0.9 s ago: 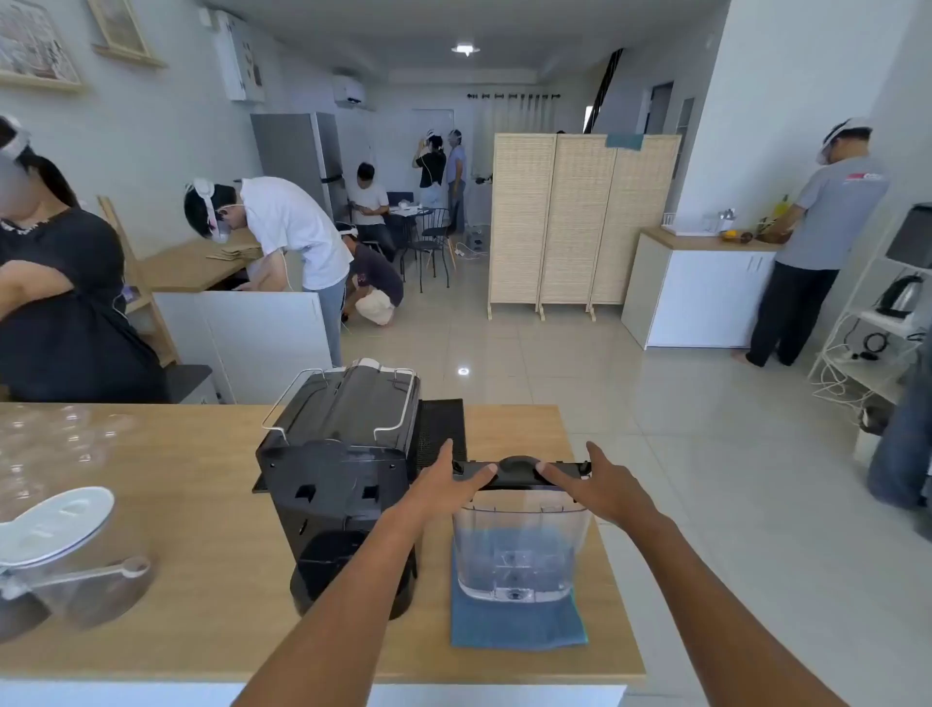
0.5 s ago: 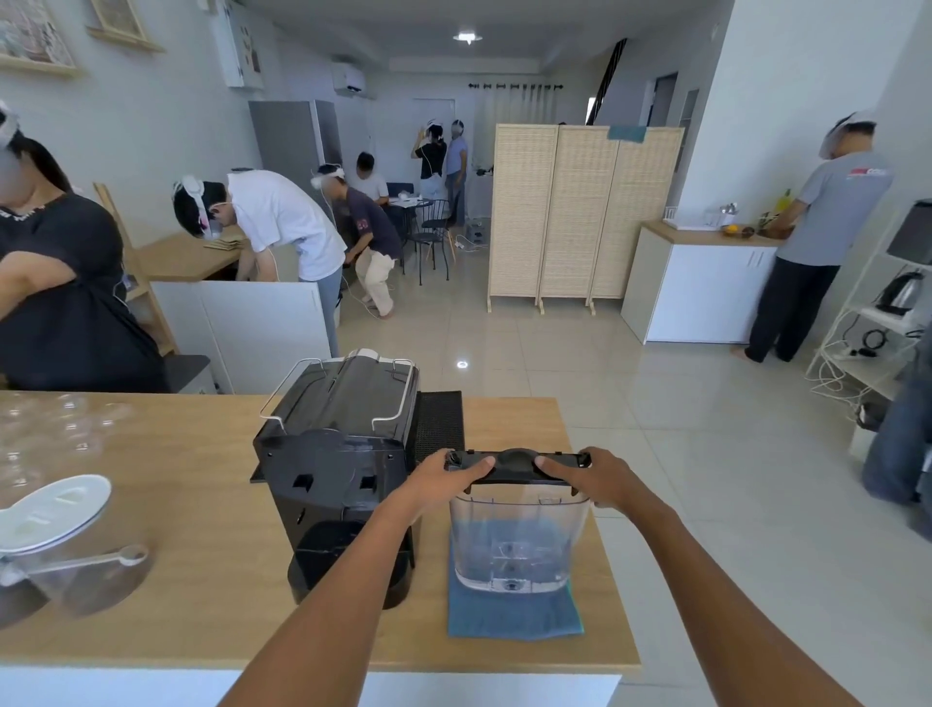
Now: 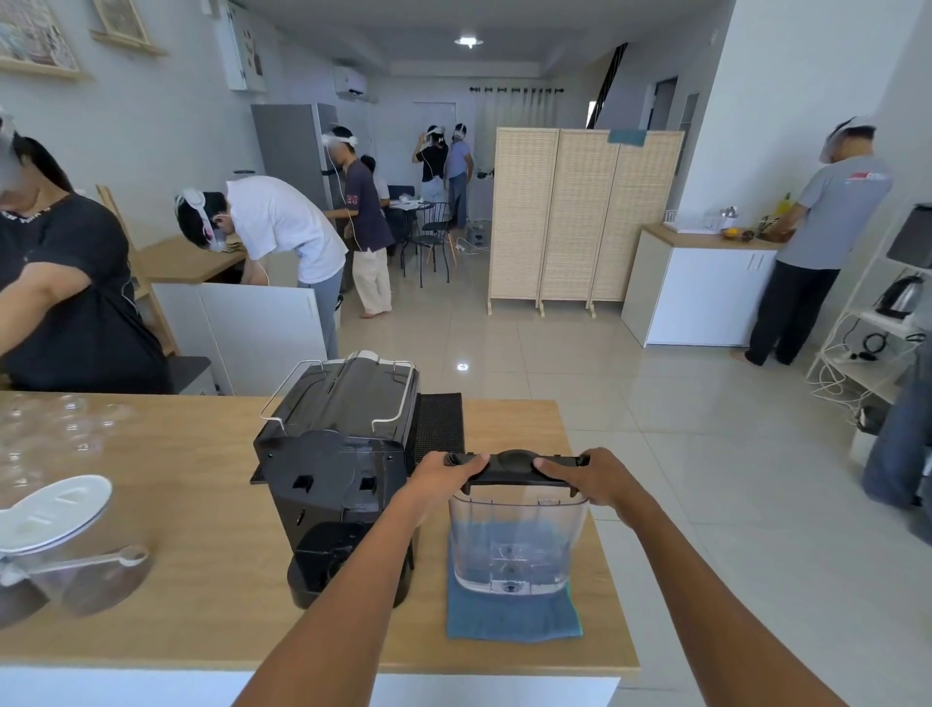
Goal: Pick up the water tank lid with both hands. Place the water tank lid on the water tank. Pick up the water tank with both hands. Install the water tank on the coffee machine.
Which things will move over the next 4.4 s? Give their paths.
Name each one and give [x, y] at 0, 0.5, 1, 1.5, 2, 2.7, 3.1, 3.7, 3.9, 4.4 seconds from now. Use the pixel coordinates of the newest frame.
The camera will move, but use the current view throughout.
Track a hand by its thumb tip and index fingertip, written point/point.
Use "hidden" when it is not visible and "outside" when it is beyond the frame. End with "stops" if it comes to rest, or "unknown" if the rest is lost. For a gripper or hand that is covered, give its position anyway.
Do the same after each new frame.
black water tank lid: [515, 468] [520, 445] [519, 452] [520, 463] [521, 471] [516, 473] [446, 475] [326, 461] [316, 459] [319, 452]
clear plastic water tank: [514, 541] [514, 541] [514, 541] [514, 541] [514, 541] [511, 539] [440, 548] [310, 528] [299, 522] [301, 515]
left hand: [489, 454]/[478, 474] [501, 445]/[480, 424] [481, 422]/[460, 408] [486, 446]/[462, 419] [505, 485]/[470, 431] [486, 504]/[454, 442] [397, 514]/[353, 446] [290, 497]/[244, 430] [284, 494]/[240, 422] [284, 491]/[248, 425]
right hand: [536, 462]/[573, 485] [535, 452]/[557, 427] [564, 427]/[570, 415] [563, 451]/[575, 423] [548, 490]/[566, 439] [539, 514]/[566, 441] [474, 521]/[514, 435] [341, 506]/[398, 429] [329, 498]/[388, 426] [332, 492]/[385, 426]

